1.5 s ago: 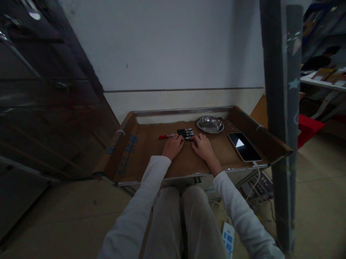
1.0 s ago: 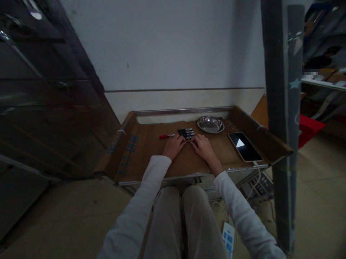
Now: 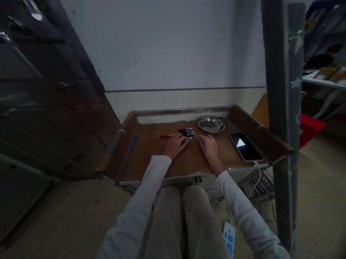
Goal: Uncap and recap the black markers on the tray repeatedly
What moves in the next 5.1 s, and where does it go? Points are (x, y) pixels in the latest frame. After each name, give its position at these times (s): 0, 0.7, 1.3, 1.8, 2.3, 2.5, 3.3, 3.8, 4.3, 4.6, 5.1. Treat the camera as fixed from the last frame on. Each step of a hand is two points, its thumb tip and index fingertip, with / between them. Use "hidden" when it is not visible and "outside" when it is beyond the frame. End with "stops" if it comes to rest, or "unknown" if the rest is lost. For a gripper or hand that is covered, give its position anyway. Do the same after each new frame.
black marker: (187, 140) (174, 134) (172, 135) (173, 135) (167, 134) stops
black marker: (188, 135) (188, 135) (188, 135) (188, 135) (188, 135) (188, 134) (188, 137) (189, 137) (188, 139) (188, 138) (176, 133)
left hand: (187, 142)/(187, 140) (175, 135)/(174, 134) (173, 138)/(171, 134) (172, 137)/(171, 134) (183, 139)/(185, 135) (186, 140)/(187, 137) (186, 139)/(186, 139) (187, 140)/(188, 137) (189, 142)/(189, 136) (188, 140)/(188, 137) (178, 135)/(177, 133)
right hand: (198, 138)/(195, 136) (197, 139)/(192, 132) (194, 140)/(191, 138) (194, 141)/(190, 137) (196, 139)/(192, 135) (197, 139)/(192, 135) (194, 140)/(194, 139) (192, 141)/(189, 139) (197, 136)/(196, 135) (197, 137)/(195, 136) (192, 142)/(187, 129)

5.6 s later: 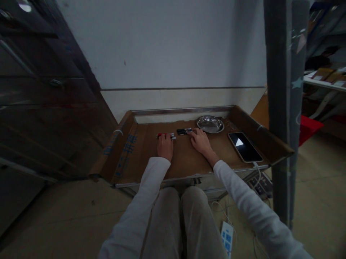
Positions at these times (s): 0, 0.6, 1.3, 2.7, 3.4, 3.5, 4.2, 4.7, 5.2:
black marker: (184, 133) (184, 133) (189, 132) (188, 133) (186, 135) (186, 135) (171, 141) stops
left hand: (172, 141)/(171, 137) (171, 140)/(170, 138) (184, 136)/(185, 135) (187, 136)/(189, 133) (188, 136)/(189, 133) (188, 136)/(189, 133) (173, 141)/(172, 139) (171, 142)/(172, 141) (173, 136)/(172, 135)

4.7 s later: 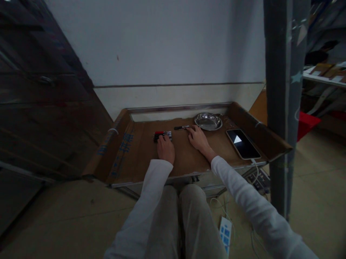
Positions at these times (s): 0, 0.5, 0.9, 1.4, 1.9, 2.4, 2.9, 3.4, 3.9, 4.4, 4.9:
black marker: (181, 127) (181, 127) (181, 127) (181, 127) (181, 127) (181, 127) (181, 127) (181, 127) (181, 127) (186, 126) (186, 134)
left hand: (168, 141)/(169, 139) (170, 135)/(169, 133) (171, 139)/(171, 137) (168, 141)/(168, 138) (181, 133)/(181, 131) (181, 131)/(181, 130) (184, 132)/(185, 132) (183, 132)/(185, 132) (185, 132)/(187, 131) (185, 132)/(187, 125) (187, 136)/(187, 134)

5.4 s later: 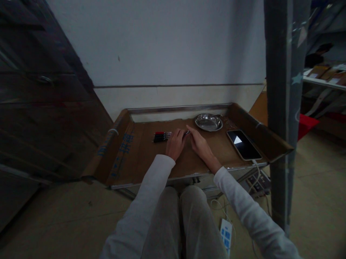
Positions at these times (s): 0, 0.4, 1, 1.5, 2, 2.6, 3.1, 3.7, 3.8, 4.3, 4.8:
black marker: (185, 135) (179, 133) (168, 141) (158, 144) (161, 144) (158, 144) (170, 145) (181, 129) (180, 128) (171, 125) (183, 131)
left hand: (187, 135)/(187, 133) (182, 133)/(181, 132) (170, 143)/(168, 141) (174, 143)/(175, 141) (180, 146)/(183, 146) (176, 145)/(177, 142) (166, 148)/(166, 146) (181, 130)/(178, 124) (180, 129)/(177, 124) (170, 125)/(169, 124) (179, 133)/(183, 132)
right hand: (193, 138)/(187, 126) (192, 142)/(186, 125) (191, 142)/(186, 135) (192, 143)/(187, 137) (192, 143)/(187, 138) (192, 144)/(187, 138) (188, 145)/(183, 137) (187, 136)/(184, 132) (187, 136)/(184, 133) stops

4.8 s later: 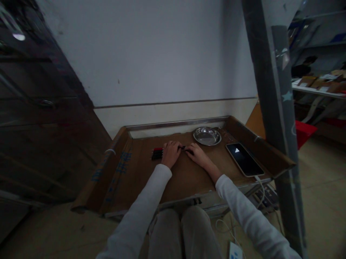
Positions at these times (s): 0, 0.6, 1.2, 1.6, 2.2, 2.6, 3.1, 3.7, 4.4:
black marker: (157, 158) (157, 158) (157, 158) (159, 156) (180, 151) (187, 154) (185, 153) (182, 150) (183, 150)
left hand: (179, 149)/(182, 147) (180, 150)/(179, 149) (173, 151)/(174, 151) (158, 159)/(159, 157) (181, 152)/(180, 150) (178, 147)/(176, 145) (175, 148)/(175, 144) (174, 148)/(172, 146) (178, 153)/(181, 151)

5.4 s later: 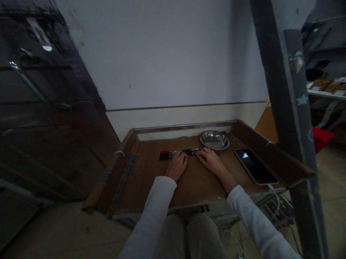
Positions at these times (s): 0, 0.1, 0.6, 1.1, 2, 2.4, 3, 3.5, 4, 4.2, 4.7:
black marker: (167, 158) (167, 158) (170, 159) (187, 161) (189, 156) stops
left hand: (187, 158)/(188, 159) (183, 158)/(185, 157) (168, 165)/(168, 161) (186, 163)/(185, 161) (182, 152)/(180, 152) (191, 161)/(191, 160) (185, 159)/(188, 157) (191, 161)/(194, 160) (188, 160)/(191, 161) (188, 160)/(190, 160) (169, 159)/(171, 153)
right hand: (199, 156)/(197, 155) (200, 156)/(196, 155) (196, 159)/(189, 156) (194, 164)/(190, 159) (198, 158)/(196, 157) (199, 157)/(197, 156) (197, 159)/(197, 159) (198, 160)/(196, 159) (200, 159)/(198, 158) stops

